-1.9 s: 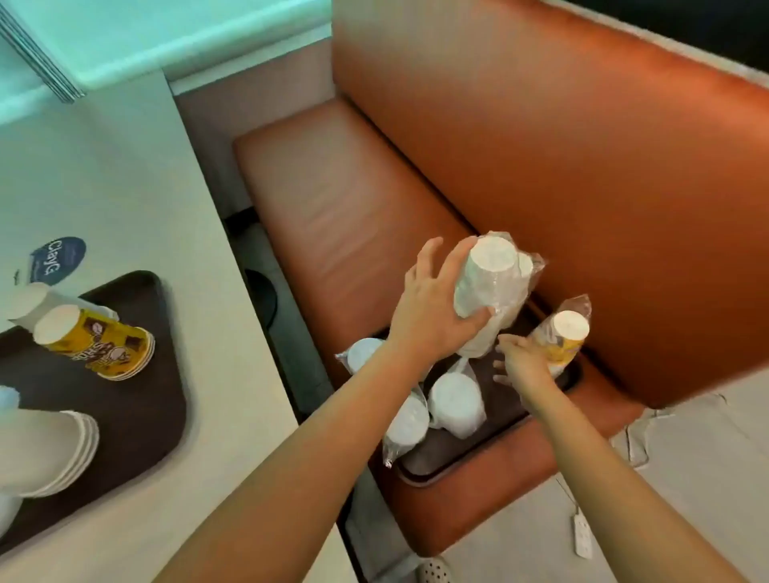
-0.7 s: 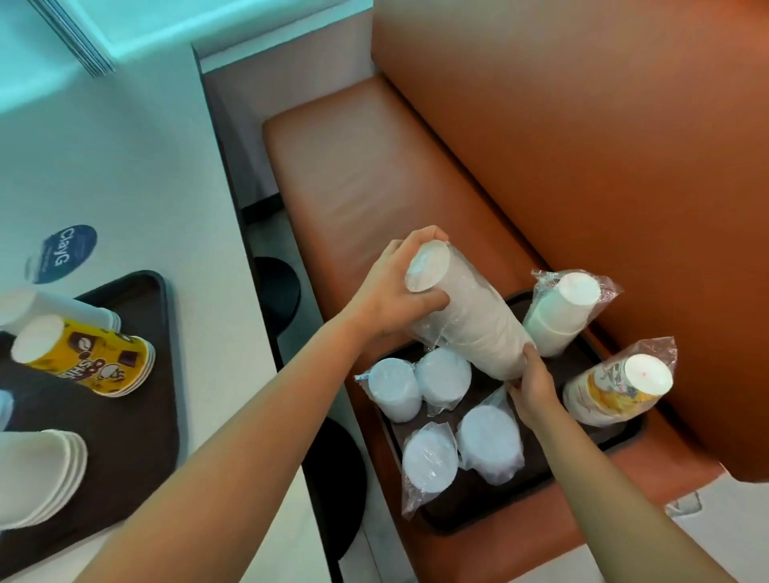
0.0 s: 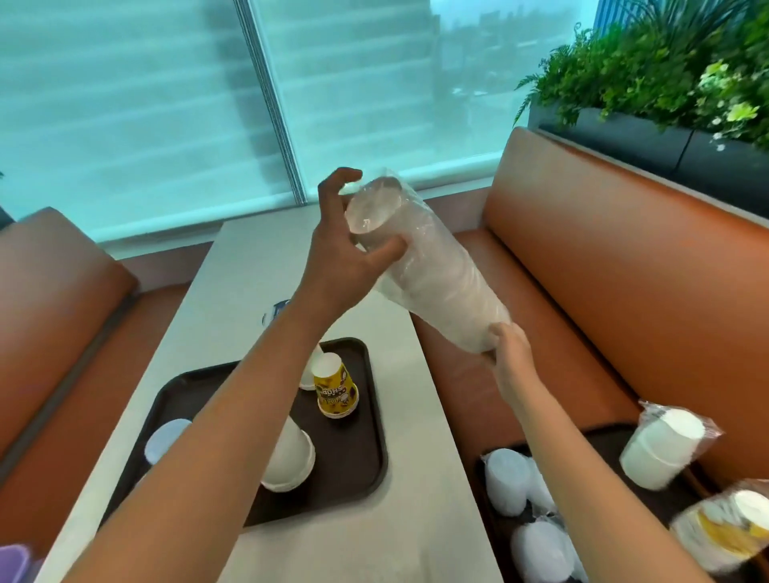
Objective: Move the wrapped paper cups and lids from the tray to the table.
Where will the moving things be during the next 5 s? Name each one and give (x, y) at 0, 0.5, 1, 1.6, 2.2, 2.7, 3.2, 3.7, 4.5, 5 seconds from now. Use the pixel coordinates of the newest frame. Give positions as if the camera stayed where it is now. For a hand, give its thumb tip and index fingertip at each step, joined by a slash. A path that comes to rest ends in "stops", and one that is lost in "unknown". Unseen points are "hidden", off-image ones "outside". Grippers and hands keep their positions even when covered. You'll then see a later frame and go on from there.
tall wrapped stack of large white cups: (430, 267) (350, 243) (352, 253) stops
wrapped stack of yellow printed cups: (725, 529) (725, 529) (725, 529) (725, 529) (725, 529) (747, 522) (715, 517) (667, 511) (531, 327) (289, 262)
left hand: (403, 235)/(366, 172) (330, 206)/(315, 175) (343, 213)/(335, 197) (401, 235)/(403, 230) (650, 429)/(645, 429) (768, 531)/(755, 481) (745, 521)/(708, 480) (683, 504)/(664, 463) (573, 319)/(519, 282) (283, 236)/(231, 206)
right hand: (480, 329)/(499, 309) (367, 315)/(398, 291) (361, 318)/(384, 310) (445, 303)/(451, 293) (711, 513)/(715, 504) (759, 542)/(742, 537) (732, 536)/(719, 540) (692, 531)/(678, 527) (542, 392)/(560, 350) (317, 311)/(329, 279)

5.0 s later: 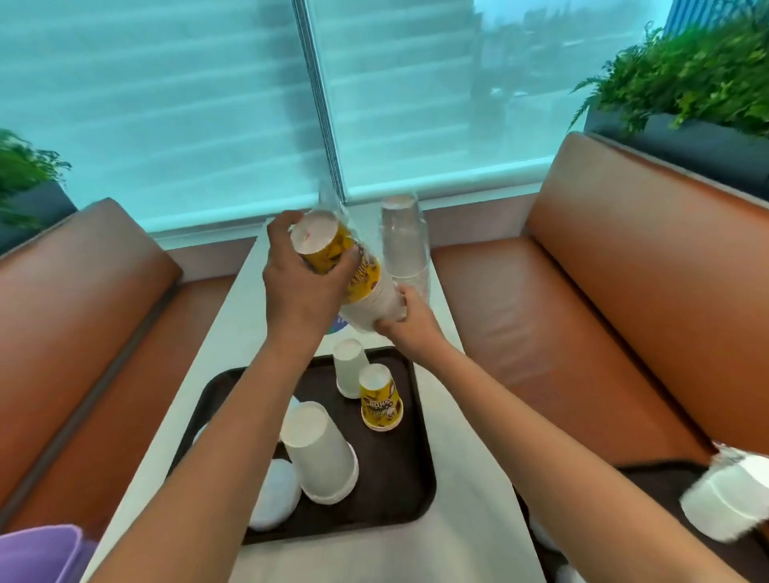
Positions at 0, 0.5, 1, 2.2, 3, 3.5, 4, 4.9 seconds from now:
wrapped stack of yellow printed cups: (346, 270) (339, 283) (354, 300) stops
short wrapped stack of white cups: (728, 496) (728, 496) (728, 496) (728, 496) (737, 487) (692, 473) (614, 357) (301, 329)
left hand: (352, 248)/(301, 214) (337, 269)/(312, 244) (359, 288)/(340, 258) (677, 425)/(675, 417) (760, 502)/(760, 466) (710, 470)/(687, 429) (687, 383)/(602, 325) (357, 395)/(292, 337)
right hand: (372, 322)/(384, 289) (355, 319)/(366, 305) (367, 332)/(374, 320) (726, 455)/(731, 444) (752, 497)/(727, 500) (720, 493)/(716, 494) (616, 431)/(620, 378) (318, 442)/(344, 380)

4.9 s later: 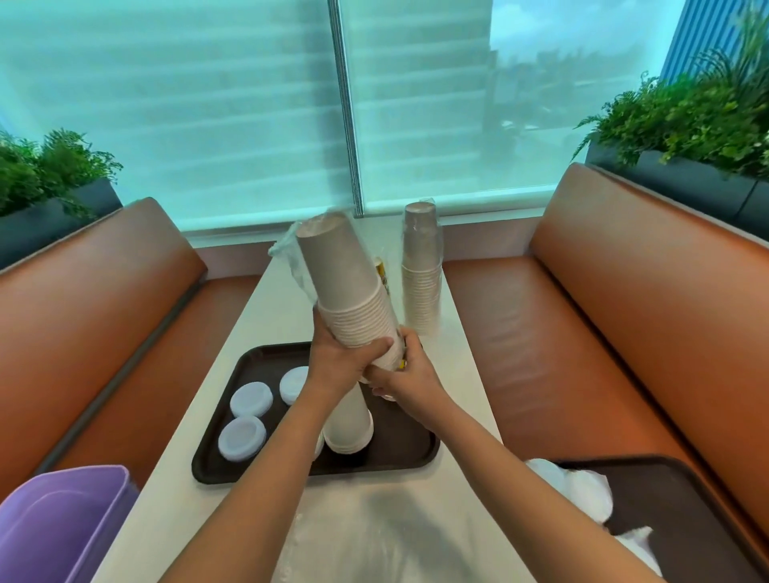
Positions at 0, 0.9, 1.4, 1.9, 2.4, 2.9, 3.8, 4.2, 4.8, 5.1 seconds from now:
tall wrapped stack of large white cups: (422, 267) (426, 256) (410, 244) stops
short wrapped stack of white cups: (348, 292) (377, 247) (367, 248) (412, 255) (436, 284) (422, 295) stops
wrapped pack of wide white lids: (637, 551) (637, 551) (637, 551) (637, 551) (637, 551) (637, 551) (637, 551) (637, 551) (640, 571) (699, 521)
left hand: (390, 344)/(341, 299) (414, 275)/(369, 253) (404, 271)/(367, 255) (435, 288)/(401, 261) (418, 299)/(409, 282) (400, 307)/(396, 297) (587, 490)/(583, 472) (681, 566)/(659, 560) (639, 573)/outside (691, 527)/(670, 531)
right hand: (362, 371)/(380, 333) (406, 305)/(437, 281) (400, 289)/(423, 271) (407, 301)/(424, 254) (417, 320)/(440, 293) (430, 330)/(449, 310) (672, 530)/(670, 514) (676, 577)/(679, 570) (641, 582)/(655, 568) (704, 522)/(715, 499)

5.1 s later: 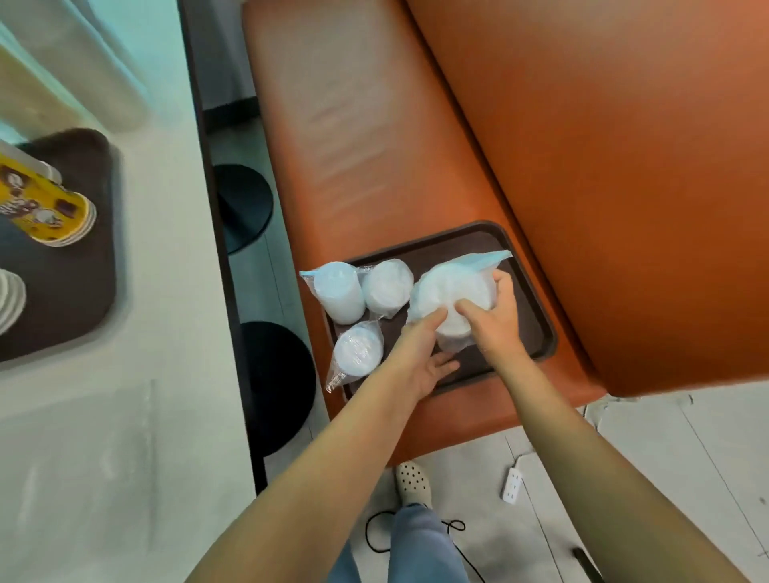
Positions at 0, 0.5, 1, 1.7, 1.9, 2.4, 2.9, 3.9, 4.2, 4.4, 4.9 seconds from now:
wrapped pack of wide white lids: (453, 297) outside outside outside outside outside hidden hidden hidden hidden hidden
left hand: (443, 305)/(434, 309) outside outside outside outside outside outside (360, 317)/(333, 306) (380, 326)/(341, 320) (383, 335)/(350, 325) (381, 323)/(351, 325)
right hand: (452, 299)/(475, 270) outside outside outside outside outside outside (405, 323)/(411, 316) (395, 296)/(422, 285) (383, 287)/(412, 276) (395, 292)/(420, 278)

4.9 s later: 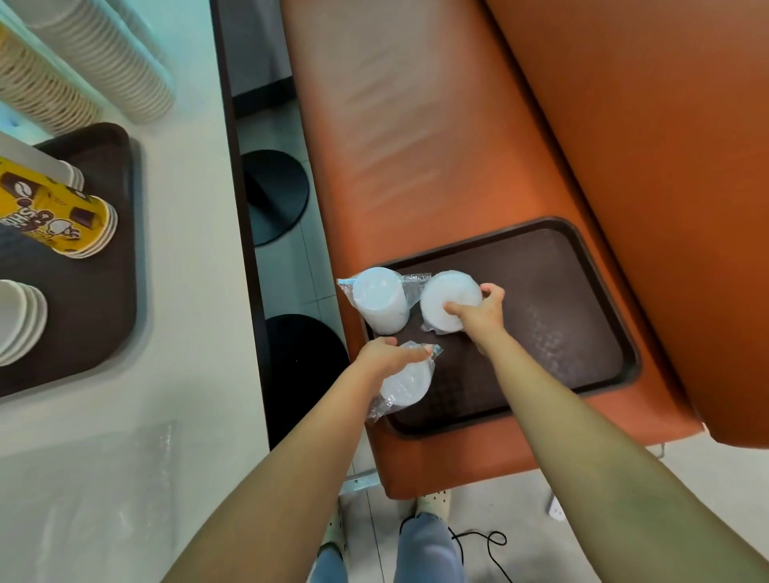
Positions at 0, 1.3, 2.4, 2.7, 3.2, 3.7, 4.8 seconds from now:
wrapped pack of white lids: (451, 301) outside outside outside stops
wrapped pack of white lids: (405, 379) hidden hidden hidden (396, 375) (396, 375) (395, 315)
left hand: (431, 345)/(395, 342) outside outside outside outside (385, 349)/(371, 337) (411, 293)/(391, 250)
right hand: (445, 306)/(475, 289) outside outside outside outside (435, 359)/(444, 347) (409, 344)/(399, 278)

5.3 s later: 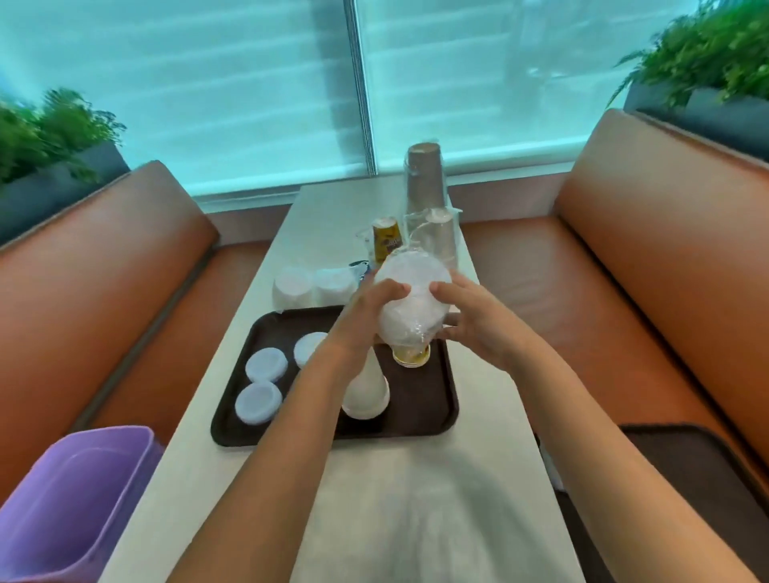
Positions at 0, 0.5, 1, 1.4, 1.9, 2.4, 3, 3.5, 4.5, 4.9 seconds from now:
wrapped pack of white lids: (411, 296) (212, 261) (239, 274) (246, 279) stops
wrapped pack of white lids: (558, 454) (558, 454) (558, 454) (558, 454) (558, 454) (558, 454) (558, 454) (573, 463) (321, 342) (208, 375)
left hand: (401, 293)/(404, 272) (205, 252)/(207, 257) (237, 260)/(243, 276) (243, 264)/(251, 279) (259, 246)/(257, 235) (501, 315)/(508, 312) (563, 424)/(535, 410) (576, 453)/(562, 449) (323, 386)/(311, 309) (237, 429)/(151, 333)
right hand: (411, 289)/(403, 274) (296, 285)/(303, 274) (309, 296)/(306, 275) (321, 304)/(321, 281) (316, 271)/(317, 262) (512, 323)/(509, 316) (614, 451)/(609, 455) (586, 453)/(578, 456) (333, 319)/(335, 319) (207, 348)/(231, 358)

